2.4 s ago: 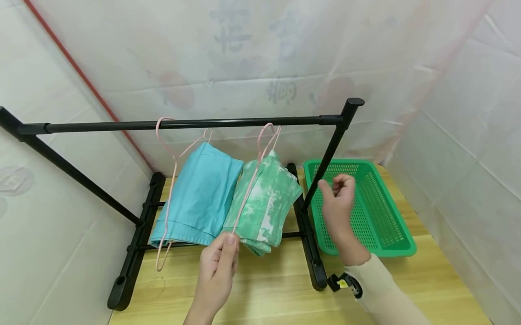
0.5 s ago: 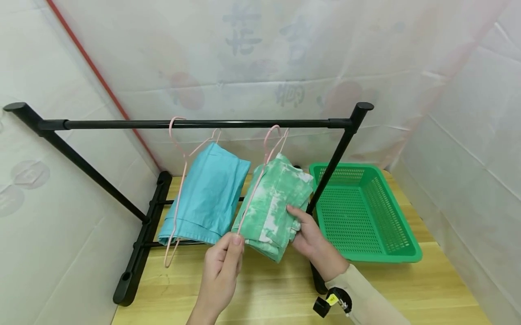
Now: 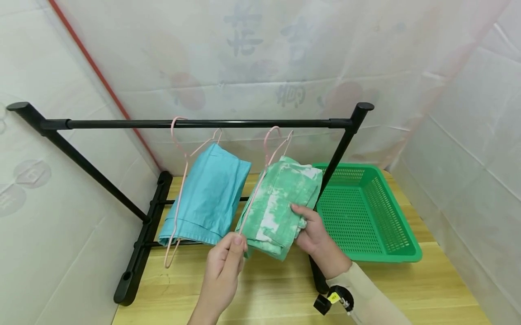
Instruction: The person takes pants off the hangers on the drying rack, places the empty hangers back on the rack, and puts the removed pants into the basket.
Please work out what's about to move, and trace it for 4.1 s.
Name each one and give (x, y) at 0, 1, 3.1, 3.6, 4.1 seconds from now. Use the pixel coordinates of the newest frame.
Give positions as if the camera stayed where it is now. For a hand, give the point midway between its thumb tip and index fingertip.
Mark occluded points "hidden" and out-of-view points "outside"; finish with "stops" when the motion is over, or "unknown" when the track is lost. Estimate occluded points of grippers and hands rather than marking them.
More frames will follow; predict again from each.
pink wire hanger: (260, 183) (261, 182) (250, 179) (256, 179) (258, 176)
left hand: (245, 249) (249, 247) (239, 238) (246, 238) (250, 233)
right hand: (291, 202) (295, 206) (310, 220) unknown

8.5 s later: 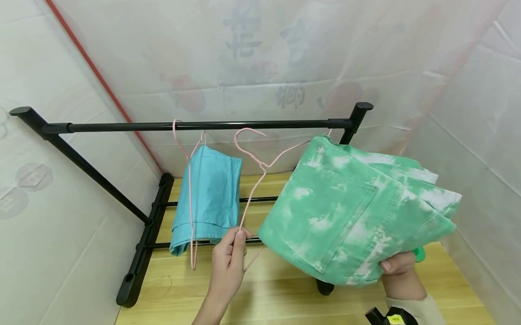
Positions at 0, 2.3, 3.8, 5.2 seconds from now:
green and white tie-dye pants: hidden (374, 207) (372, 218) (361, 213)
pink wire hanger: (273, 185) (248, 179) (252, 180) (255, 181)
left hand: (249, 237) (233, 241) (238, 244) (241, 246)

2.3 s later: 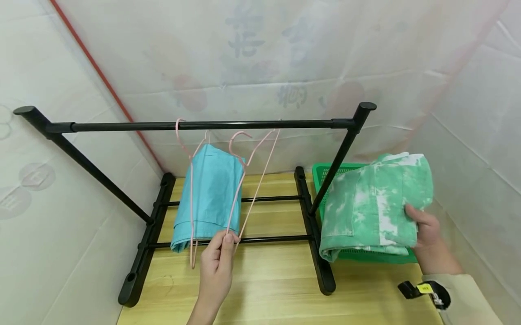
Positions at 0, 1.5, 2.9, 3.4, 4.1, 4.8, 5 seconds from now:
green and white tie-dye pants: (377, 208) (374, 218) (363, 213) (360, 215) (359, 215) (366, 212) (366, 212)
left hand: (236, 241) (241, 244) (243, 246) stops
right hand: (407, 200) (399, 214) (391, 201) (393, 207) (374, 207) (363, 233) (362, 233)

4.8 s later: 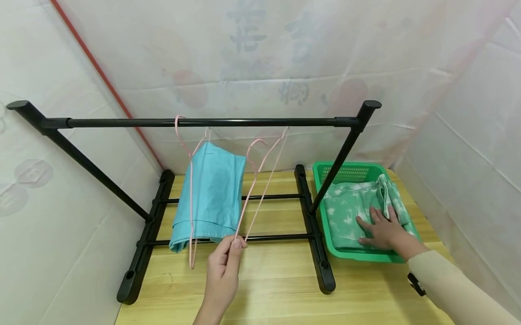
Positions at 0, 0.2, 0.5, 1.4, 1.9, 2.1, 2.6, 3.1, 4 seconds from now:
right hand: (364, 232) (363, 232) (350, 227) (337, 235) (334, 200) (345, 171) (340, 153) (343, 160) unknown

